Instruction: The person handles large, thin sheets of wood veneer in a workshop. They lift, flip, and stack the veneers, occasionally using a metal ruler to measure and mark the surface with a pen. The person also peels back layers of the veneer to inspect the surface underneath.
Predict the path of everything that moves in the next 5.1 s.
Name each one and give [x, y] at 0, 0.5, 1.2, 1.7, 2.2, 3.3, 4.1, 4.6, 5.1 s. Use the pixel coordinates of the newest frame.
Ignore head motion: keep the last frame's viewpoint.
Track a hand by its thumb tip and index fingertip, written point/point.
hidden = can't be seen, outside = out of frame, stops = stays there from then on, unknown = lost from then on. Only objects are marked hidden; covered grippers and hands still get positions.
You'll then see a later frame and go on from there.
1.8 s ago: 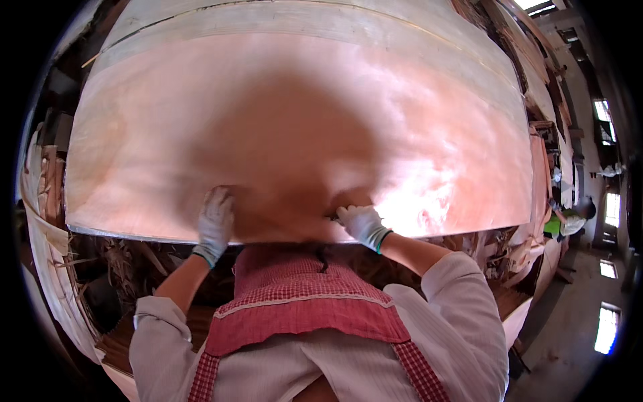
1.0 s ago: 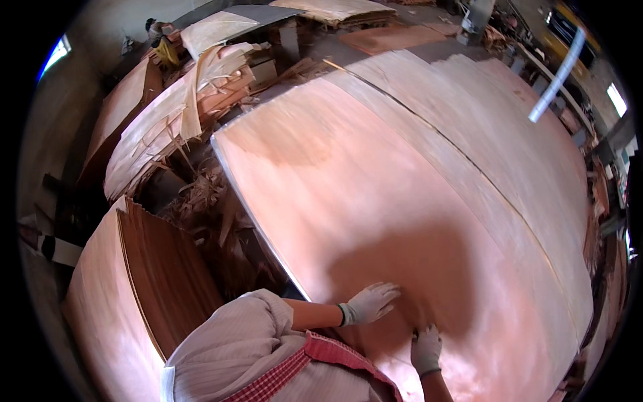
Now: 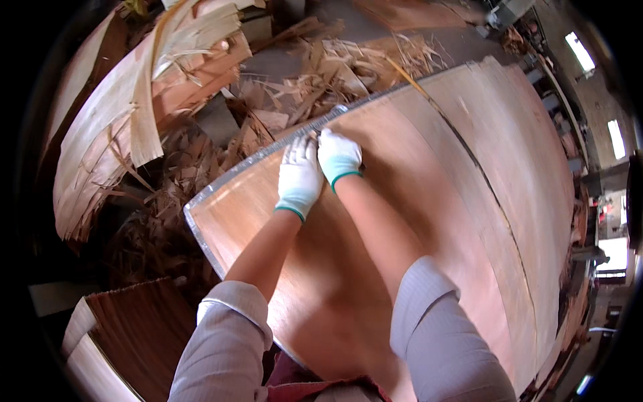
black utility knife: [315, 138] [437, 278] [474, 379] outside outside outside outside [499, 399] [538, 371]
long pink veneer sheet: [382, 241] [424, 294] [463, 388] [468, 400] outside outside [498, 393] [502, 370] [513, 329]
pink veneer patch: hidden hidden hidden hidden hidden hidden [441, 387] [442, 381] [438, 374]
left hand: [318, 156]/[313, 138] [404, 255]/[413, 238] [464, 379]/[473, 371] outside outside outside [436, 393]/[441, 385] [429, 390]/[436, 382] [433, 386]/[436, 378]
right hand: [322, 139]/[328, 139] [440, 284]/[444, 285] [474, 382]/[476, 379] outside outside outside outside/[510, 399] [499, 399]/[499, 399] [538, 370]/[542, 366]

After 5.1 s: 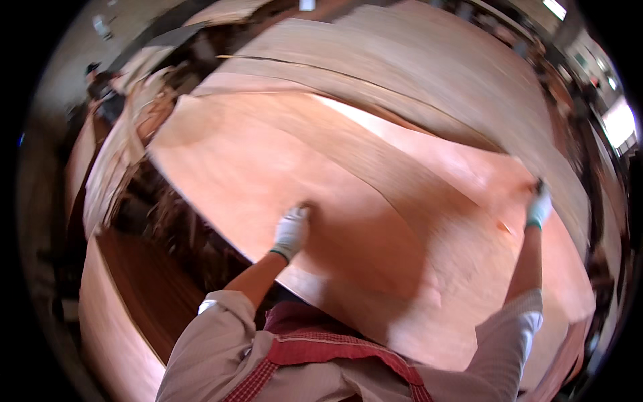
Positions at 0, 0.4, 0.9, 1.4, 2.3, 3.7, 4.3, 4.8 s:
black utility knife: [539, 188] [418, 218] [317, 194] [229, 146] [228, 148] [226, 150] [222, 143] [288, 136]
long pink veneer sheet: [422, 146] [374, 135] [374, 135] [374, 135] [247, 92] [287, 91] [338, 113] [271, 88]
pink veneer patch: [291, 196] [283, 200] [276, 187] [263, 194] [267, 206] [290, 218] [312, 206] [295, 207]
white perforated tape strip: [307, 5] [307, 5] [307, 5] [307, 5] [307, 5] [307, 5] [307, 5] outside
left hand: [304, 219]/[306, 211] [304, 220]/[305, 214] [259, 173]/[258, 167] [198, 146]/[198, 142] [190, 102]/[192, 104] [252, 88]/[253, 90] [267, 82]/[269, 83] outside
right hand: [535, 186]/[538, 179] [413, 217]/[408, 207] [312, 194]/[315, 186] [225, 145]/[222, 138] [228, 148]/[227, 139] [221, 148]/[223, 141] [216, 141]/[217, 132] [285, 134]/[289, 127]

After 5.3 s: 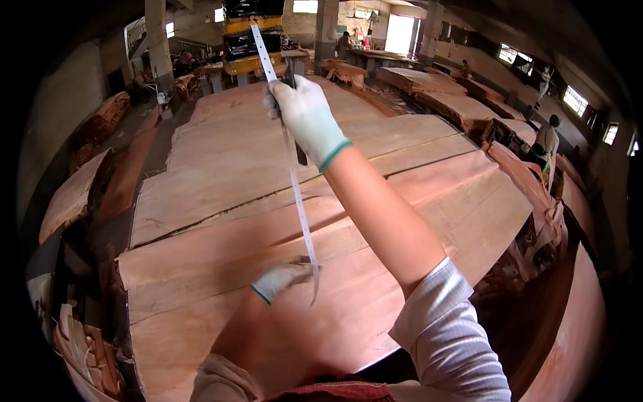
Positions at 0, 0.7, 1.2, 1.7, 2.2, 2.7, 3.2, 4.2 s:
black utility knife: [295, 113] [278, 203] [146, 363] [180, 352] [194, 323] [244, 311] [281, 281] [386, 354]
white perforated tape strip: [297, 191] [289, 189] [133, 355] [172, 342] [194, 323] [239, 335] [274, 311] [380, 350]
left hand: [309, 266]/[316, 263] [232, 226]/[249, 194] [111, 336]/[111, 333] [141, 319]/[140, 320] [147, 315]/[140, 306] [217, 308]/[215, 293] [266, 294]/[267, 282] [369, 360]/[378, 347]
right hand: [273, 82]/[268, 95] [235, 195]/[251, 130] [137, 365]/[140, 370] [166, 341]/[169, 345] [181, 314]/[184, 317] [231, 298]/[234, 304] [273, 281]/[282, 282] [381, 356]/[385, 355]

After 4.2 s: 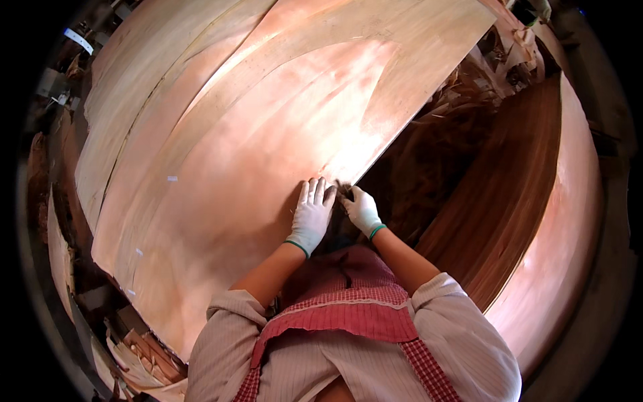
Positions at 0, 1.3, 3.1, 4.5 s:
black utility knife: [347, 192] [347, 109] [406, 68] [260, 85]
white perforated tape strip: [339, 188] [317, 89] [395, 48] [249, 83]
left hand: [327, 206]/[331, 187] [299, 90]/[299, 92] [370, 59]/[368, 49] [260, 104]/[238, 89]
right hand: [341, 196]/[347, 192] [335, 108]/[338, 114] [398, 67]/[398, 73] [259, 88]/[267, 84]

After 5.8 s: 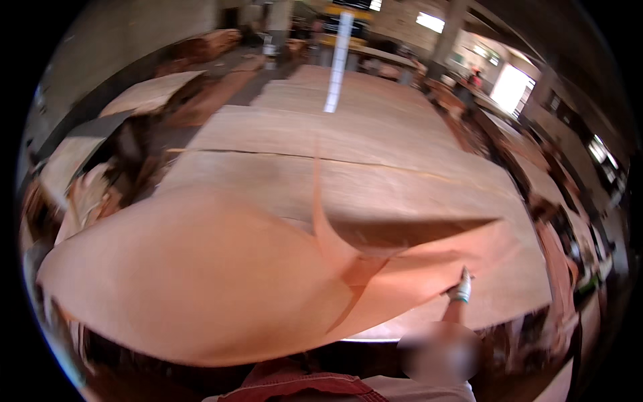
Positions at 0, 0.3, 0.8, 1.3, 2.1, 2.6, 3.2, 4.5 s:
black utility knife: [457, 285] [465, 255] [266, 146] [124, 154] [59, 168] [82, 239] [147, 204] [189, 148]
long pink veneer sheet: [291, 281] [241, 271] [65, 233] [31, 212] [38, 181] [60, 193] [63, 225] [63, 225]
large pale veneer sheet: [352, 171] [352, 171] [352, 171] [352, 171] [352, 171] [352, 171] [352, 171] [264, 150]
left hand: [53, 274]/[51, 257] [63, 284]/[64, 277] unknown
right hand: [475, 268]/[464, 263] [465, 235]/[463, 233] [254, 118]/[259, 121] [143, 84]/[150, 80] [57, 168]/[58, 169] [81, 242]/[84, 245] [147, 203]/[148, 204] [191, 145]/[191, 148]

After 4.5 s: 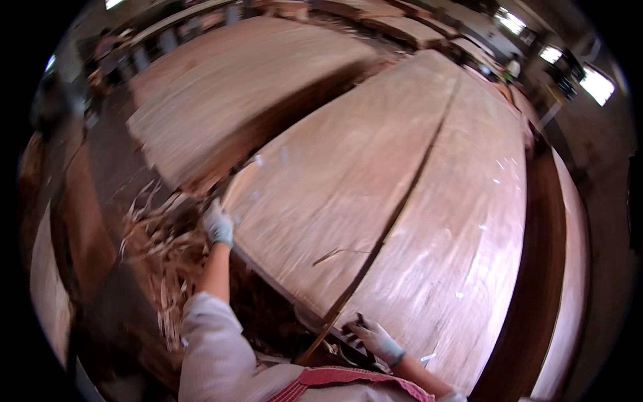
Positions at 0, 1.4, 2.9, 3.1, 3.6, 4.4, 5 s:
black utility knife: [360, 329] [392, 322] hidden hidden [564, 394] [564, 395] [559, 396]
pink veneer patch: [462, 281] [462, 281] [492, 303] [504, 300] [533, 307] [552, 333] [534, 334]
large pale veneer sheet: [397, 206] [469, 245] [559, 331] [560, 341] [564, 347] [568, 350] [563, 351]
long thin wooden stick: [407, 196] [380, 187] [558, 396] [560, 395] hidden hidden hidden
left hand: [226, 206]/[218, 201] [308, 327]/[301, 331] [497, 372]/[503, 364] [503, 366]/[506, 354] [540, 361]/[538, 356] [555, 389]/[554, 389] [530, 393]/[529, 390]
right hand: [352, 325]/[345, 327] [385, 321]/[384, 328] unknown

